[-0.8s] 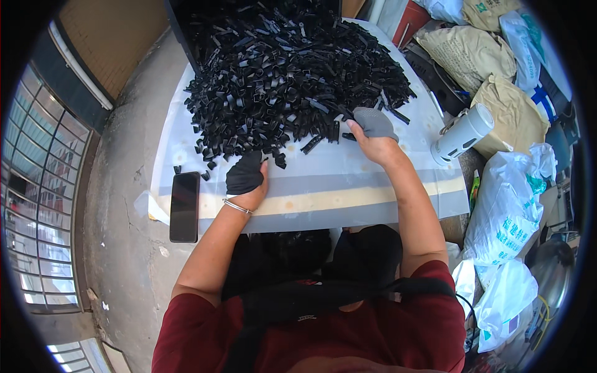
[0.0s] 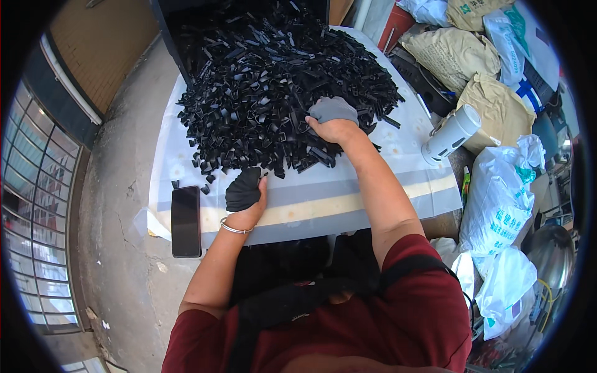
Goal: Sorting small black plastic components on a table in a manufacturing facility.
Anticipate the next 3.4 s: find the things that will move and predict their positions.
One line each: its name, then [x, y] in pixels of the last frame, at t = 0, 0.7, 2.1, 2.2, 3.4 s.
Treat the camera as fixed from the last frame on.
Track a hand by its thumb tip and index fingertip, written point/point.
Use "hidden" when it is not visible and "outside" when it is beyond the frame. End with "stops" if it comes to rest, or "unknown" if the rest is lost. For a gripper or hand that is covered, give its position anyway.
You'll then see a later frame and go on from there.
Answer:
handful of black plastic strips: hidden [331, 124] [297, 230] [298, 229] [298, 248]
handful of small black plastic clips: hidden hidden [255, 160] [256, 161] [287, 242]
left hand: [263, 179]/[257, 171] [258, 212]/[252, 203] [255, 166]/[250, 155] [256, 170]/[251, 158] [281, 235]/[284, 243]
right hand: [309, 118]/[317, 116] [334, 127]/[338, 116] [298, 239]/[299, 224] [297, 239]/[298, 223] [307, 256]/[307, 242]

